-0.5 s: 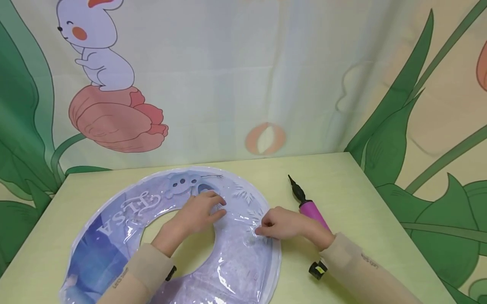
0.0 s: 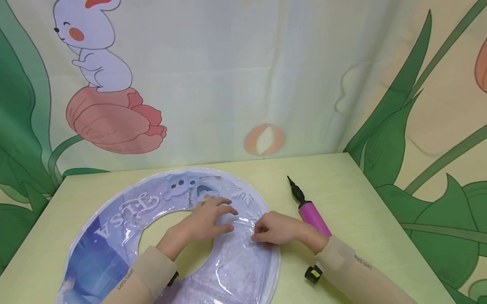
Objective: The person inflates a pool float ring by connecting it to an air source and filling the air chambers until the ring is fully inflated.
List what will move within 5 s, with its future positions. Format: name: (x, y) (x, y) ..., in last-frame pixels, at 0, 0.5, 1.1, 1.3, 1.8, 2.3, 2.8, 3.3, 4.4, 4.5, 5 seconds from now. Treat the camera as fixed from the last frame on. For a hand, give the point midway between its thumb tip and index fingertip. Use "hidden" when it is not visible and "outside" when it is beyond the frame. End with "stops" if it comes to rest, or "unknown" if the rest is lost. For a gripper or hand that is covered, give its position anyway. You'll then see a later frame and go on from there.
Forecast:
left hand: (230, 213) (233, 222) (233, 223) (233, 223) (234, 223) (236, 225) (238, 225) (240, 220) (237, 210) stops
right hand: (250, 231) (249, 234) (245, 233) (246, 234) (249, 235) (251, 235) (250, 233) (249, 224) (244, 217) (245, 218) (250, 215)

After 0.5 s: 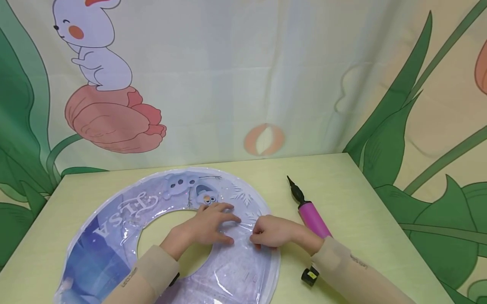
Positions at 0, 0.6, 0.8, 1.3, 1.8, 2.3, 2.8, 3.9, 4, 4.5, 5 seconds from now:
left hand: (232, 222) (232, 223) (233, 223) (233, 223) (235, 225) (238, 225) (240, 220) (237, 210) (237, 210) (237, 208) (235, 201)
right hand: (249, 234) (245, 233) (245, 234) (249, 235) (250, 234) (250, 233) (248, 224) (244, 217) (244, 218) (249, 215) (248, 207)

